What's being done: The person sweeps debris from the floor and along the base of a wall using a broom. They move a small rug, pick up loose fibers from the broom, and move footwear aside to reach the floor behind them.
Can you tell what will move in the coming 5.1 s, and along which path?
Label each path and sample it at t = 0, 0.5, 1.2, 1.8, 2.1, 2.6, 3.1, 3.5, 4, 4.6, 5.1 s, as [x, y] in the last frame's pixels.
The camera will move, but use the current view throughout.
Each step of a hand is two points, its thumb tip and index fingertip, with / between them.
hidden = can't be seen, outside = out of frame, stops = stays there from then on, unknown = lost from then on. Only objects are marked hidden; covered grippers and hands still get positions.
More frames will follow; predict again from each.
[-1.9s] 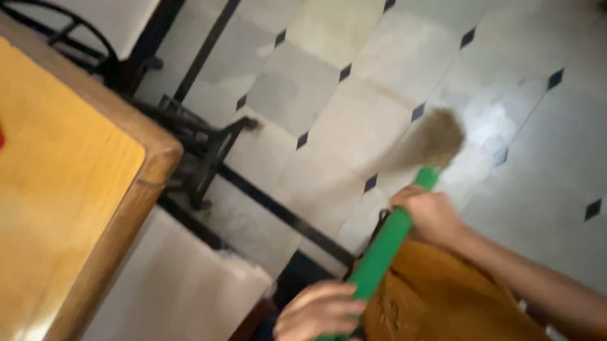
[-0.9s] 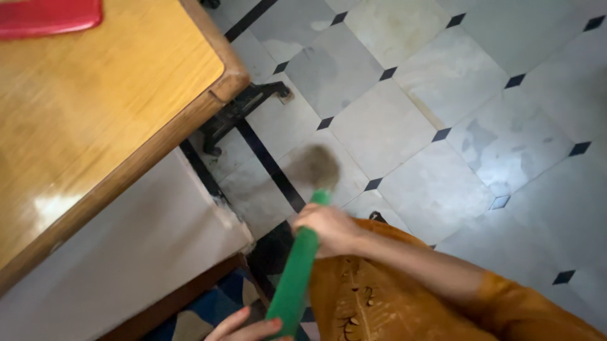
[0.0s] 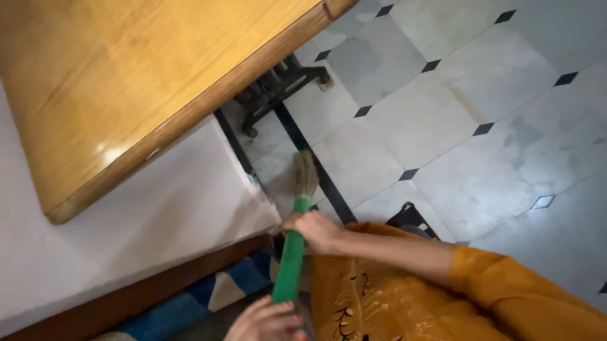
grass broom with green handle: [301, 208] [370, 221] [364, 171] [436, 152] [357, 178] [451, 146] [436, 151] [408, 143] [465, 158] [389, 159] [478, 164]
left hand: [294, 327]/[296, 328] [315, 300]/[308, 304] [327, 302]/[320, 289] [415, 211]/[406, 211] [361, 239]/[360, 245] [400, 209]/[400, 208] [407, 190]/[405, 188] [393, 196]/[376, 202] [446, 216]/[432, 205] [411, 256]/[378, 258] [447, 232]/[437, 225]
right hand: [307, 239]/[293, 233] [352, 243]/[345, 242] [355, 200]/[340, 194] [405, 179]/[404, 167] [335, 210]/[335, 199] [411, 182]/[409, 172] [394, 187]/[397, 170] [368, 189]/[369, 176] [417, 194]/[415, 185] [361, 214]/[361, 199] [422, 201]/[425, 191]

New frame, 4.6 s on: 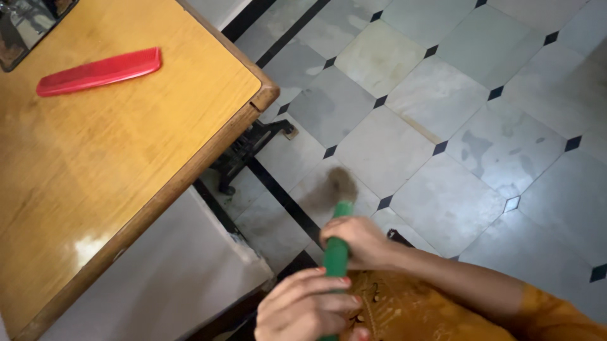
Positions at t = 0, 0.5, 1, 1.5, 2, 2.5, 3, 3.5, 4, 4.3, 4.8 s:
grass broom with green handle: [342, 211] [423, 199] [305, 220] [438, 205] [313, 232] [554, 203] [603, 151] [403, 159] [495, 143] [482, 160] [412, 170]
left hand: [363, 314]/[337, 320] [399, 278]/[389, 272] [349, 300]/[341, 314] [395, 291]/[380, 286] outside [536, 292]/[517, 288] outside/[603, 226] [456, 241]/[438, 251] [476, 230]/[454, 229] [464, 197]/[442, 197] [468, 180]/[452, 184]
right hand: [335, 263]/[331, 248] [392, 236]/[392, 227] [305, 257]/[298, 249] [416, 238]/[415, 231] [306, 277]/[299, 266] [492, 247]/[494, 229] [541, 191]/[541, 185] [384, 203]/[381, 194] [461, 194]/[454, 183] [453, 215]/[442, 202] [410, 229]/[401, 222]

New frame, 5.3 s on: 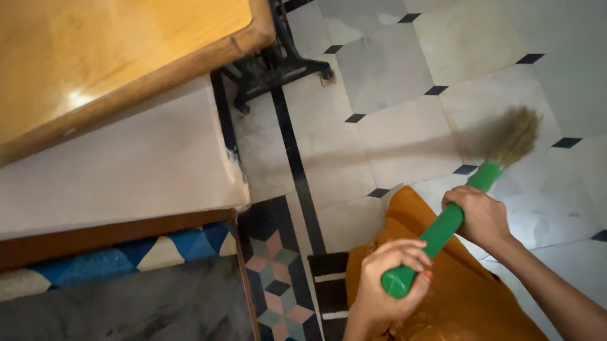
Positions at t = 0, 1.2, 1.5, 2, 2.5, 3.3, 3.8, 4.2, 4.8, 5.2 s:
grass broom with green handle: [479, 182] [541, 217] [411, 255] [471, 226] [422, 219] [435, 159] [397, 174] [384, 188] [328, 265] outside
left hand: [426, 274]/[418, 269] [529, 322]/[523, 325] outside outside [428, 335]/outside [463, 251]/[455, 256] [479, 260]/[466, 277] [437, 286]/[442, 303] [429, 294]/[429, 301] [462, 324]/[463, 333]
right hand: [448, 215]/[446, 207] [500, 253]/[486, 243] [394, 292]/[387, 288] [453, 261]/[442, 251] [409, 268]/[406, 259] [423, 187]/[417, 183] [398, 209]/[396, 206] [392, 227]/[389, 225] [383, 324]/[381, 325] outside

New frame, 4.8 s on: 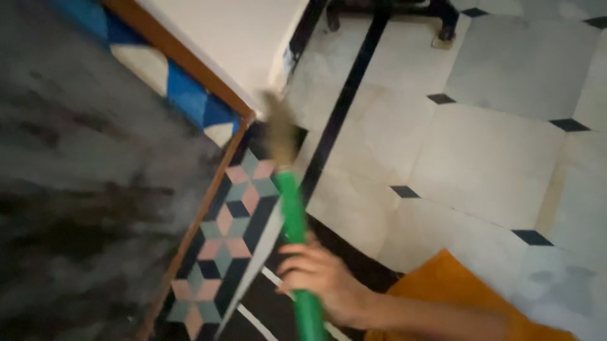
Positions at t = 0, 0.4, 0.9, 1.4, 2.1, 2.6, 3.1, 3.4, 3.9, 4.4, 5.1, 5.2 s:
grass broom with green handle: [291, 204] outside [360, 295] outside outside outside [422, 325] [405, 309] [389, 272] [407, 292] outside outside
dark rug with white stripes: [275, 303] [275, 303] [275, 303] [275, 303] [275, 303] [275, 303] [275, 303] [275, 303] [275, 303] [275, 303] [275, 303] [306, 299]
left hand: [372, 330]/[366, 336] outside outside outside outside outside outside outside outside outside outside outside
right hand: [291, 294]/[289, 292] outside [353, 328]/[356, 321] outside outside outside outside/[449, 340] outside outside/[449, 327] outside/[451, 333] outside outside

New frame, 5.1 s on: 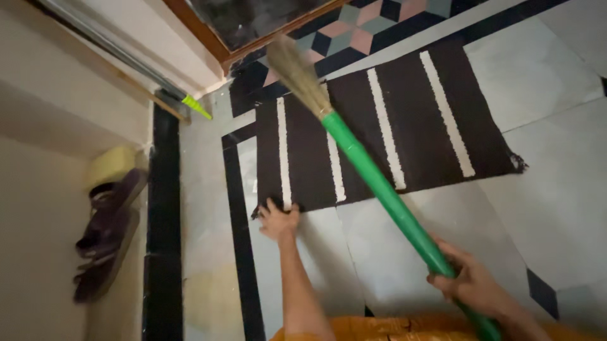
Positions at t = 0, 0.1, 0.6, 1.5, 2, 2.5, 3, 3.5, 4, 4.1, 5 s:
grass broom with green handle: [356, 153] [351, 159] [369, 144] [426, 111] [468, 97] [433, 106] [450, 92] [403, 122] [327, 313] [330, 300] [273, 283]
dark rug with white stripes: [375, 133] [375, 131] [404, 122] outside outside outside outside outside stops
left hand: [298, 206]/[267, 200] [298, 206]/[267, 200] [331, 199]/[327, 187] [527, 265]/[521, 254] [432, 180]/[429, 175] [467, 181]/[470, 160] [450, 153]/[439, 152] [396, 184]/[403, 181] [351, 303]/[371, 284] [361, 306]/[377, 288] outside
right hand: [429, 280]/[425, 236] [424, 281]/[419, 236] [426, 274]/[429, 236] [486, 275]/[490, 225] [512, 270]/[518, 214] [494, 278]/[492, 221] [502, 271]/[503, 216] [484, 292]/[472, 230] outside outside/[450, 338] outside

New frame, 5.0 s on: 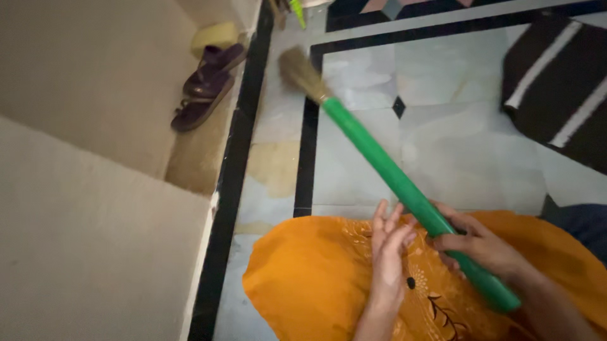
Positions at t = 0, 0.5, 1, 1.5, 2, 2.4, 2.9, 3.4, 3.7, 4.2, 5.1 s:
grass broom with green handle: [356, 133] [306, 115] [303, 91] [287, 91] [287, 85] [305, 88] [309, 73] [309, 73] [309, 73] [309, 73] [361, 94]
purple sandal: [201, 102] [201, 102] [201, 102] [201, 102] [201, 102] [201, 102] [206, 102] [211, 113] [212, 113] [208, 120] [220, 146]
purple sandal: [214, 66] [214, 66] [214, 66] [214, 66] [214, 66] [214, 66] [214, 66] [214, 66] [214, 66] [212, 93] [232, 117]
left hand: [402, 222]/[385, 201] [391, 203]/[369, 180] [366, 180]/[355, 164] [360, 183]/[355, 165] [306, 160]/[294, 145] [245, 134]/[240, 118] [211, 98]/[206, 97] [223, 115]/[217, 107] [227, 116]/[223, 104] [227, 116]/[218, 103] [234, 129]/[221, 134]
right hand: [436, 242]/[425, 205] [419, 244]/[394, 195] [363, 192]/[358, 151] [366, 200]/[355, 157] [372, 138]/[362, 117] [380, 128]/[378, 111] [296, 126]/[301, 101] [255, 102]/[250, 77] [234, 89]/[228, 56] [223, 99]/[218, 86] [300, 111]/[294, 97]

